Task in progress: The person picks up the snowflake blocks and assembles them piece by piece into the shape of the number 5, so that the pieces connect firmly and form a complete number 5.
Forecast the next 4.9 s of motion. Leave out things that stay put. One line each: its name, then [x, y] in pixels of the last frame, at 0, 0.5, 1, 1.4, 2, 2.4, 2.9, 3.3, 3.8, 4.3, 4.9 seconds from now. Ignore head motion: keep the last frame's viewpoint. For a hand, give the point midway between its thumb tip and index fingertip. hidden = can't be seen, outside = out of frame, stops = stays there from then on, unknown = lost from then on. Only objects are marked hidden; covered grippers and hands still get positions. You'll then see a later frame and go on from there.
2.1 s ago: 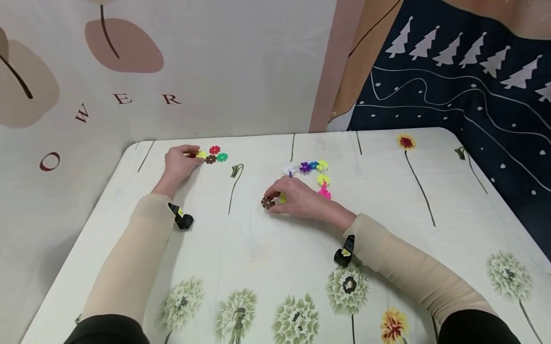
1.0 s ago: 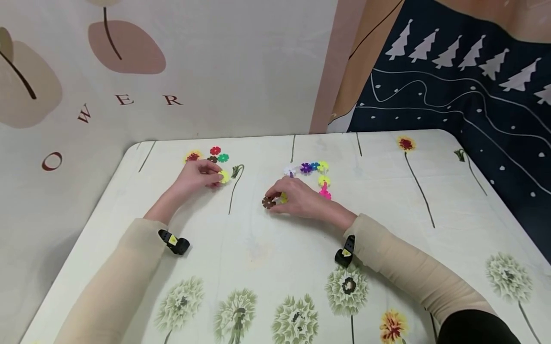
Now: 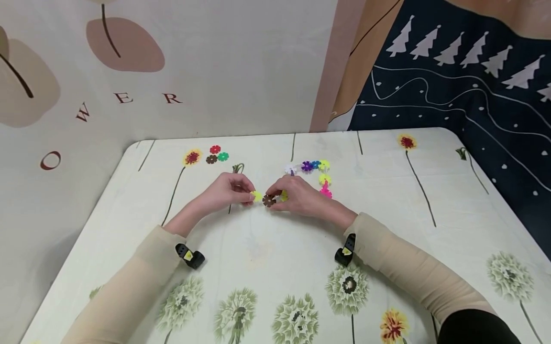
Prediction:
yellow snowflake block: [257, 197] [258, 198] [260, 198] [262, 199] [262, 202] [261, 204] [261, 201] [265, 204] [267, 207] [268, 205] [268, 202]
brown snowflake block: [211, 159] [211, 159] [211, 159] [211, 159] [211, 159] [211, 159] [211, 159] [211, 158] [211, 158] [219, 172] [247, 194]
left hand: [245, 196] [247, 198] [249, 198] [250, 200] [249, 203] [248, 206] [249, 202] [217, 164] [204, 156] [209, 169] [237, 191]

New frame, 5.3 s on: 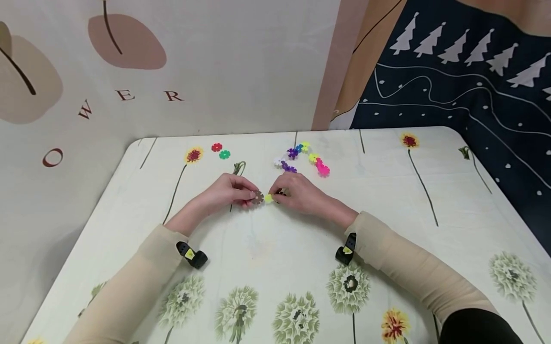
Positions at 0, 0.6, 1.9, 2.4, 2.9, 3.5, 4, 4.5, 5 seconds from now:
green snowflake block: [225, 154] [225, 154] [225, 154] [225, 154] [225, 154] [224, 157] [230, 167] [245, 187] [251, 195]
left hand: [248, 195] [252, 199] [251, 197] [240, 184] [213, 154] [218, 156] [222, 166] [237, 183] [242, 193]

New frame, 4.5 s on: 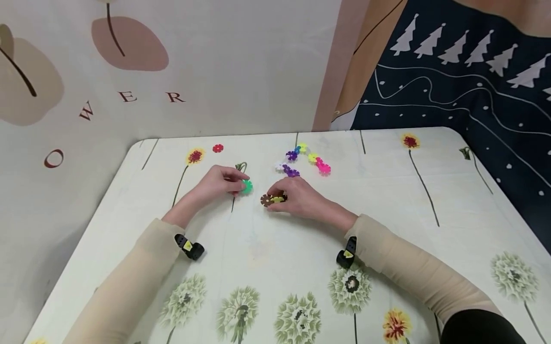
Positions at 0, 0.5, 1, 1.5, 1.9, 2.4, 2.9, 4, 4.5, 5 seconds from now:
green snowflake block: [246, 187] [252, 196] [255, 198] [255, 199] [256, 199] [257, 200] [259, 198] [259, 201] [256, 199] [259, 203]
left hand: [238, 184] [244, 194] [246, 197] [247, 197] [247, 198] [248, 199] [249, 199] [248, 203] [244, 202] [247, 205]

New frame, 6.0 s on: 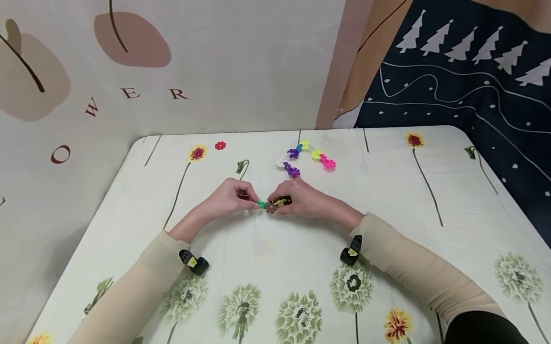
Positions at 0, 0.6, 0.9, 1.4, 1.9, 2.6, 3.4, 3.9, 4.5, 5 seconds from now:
brown snowflake block: [271, 207] [275, 208] [277, 209] [285, 211] hidden hidden hidden hidden hidden hidden
green snowflake block: [263, 204] [268, 205] [268, 202] [276, 206] [279, 206] [275, 204] [276, 202] [276, 200] [276, 202] [276, 204]
red snowflake block: [220, 145] [220, 145] [220, 145] [220, 145] [221, 145] [230, 166] [256, 191] [263, 198] [267, 204] [266, 207]
left hand: [250, 207] [255, 206] [256, 201] [218, 160] [211, 144] [222, 169] [248, 188] [256, 194] [260, 200] [260, 203]
right hand: [263, 210] [267, 210] [263, 206] [271, 209] [275, 208] [271, 206] [272, 204] [271, 201] [271, 204] [272, 207]

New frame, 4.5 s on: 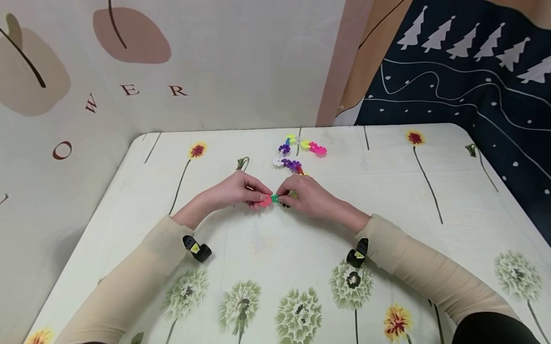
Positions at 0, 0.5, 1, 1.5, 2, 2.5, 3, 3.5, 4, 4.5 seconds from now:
green snowflake block: [275, 199] [276, 202] [275, 203] [273, 203] [275, 205] [275, 205] [275, 205] [275, 206] [278, 210] [280, 212]
red snowflake block: [266, 201] [265, 204] [264, 205] [265, 205] [265, 204] [265, 204] [265, 205] [265, 205] [268, 210] [269, 212]
left hand: [260, 197] [260, 200] [261, 200] [260, 200] [253, 190] [260, 159] [274, 147] [265, 152] [259, 159] [263, 161]
right hand: [270, 201] [271, 204] [269, 204] [268, 206] [279, 197] [299, 185] [299, 182] [291, 187] [293, 190] [296, 194]

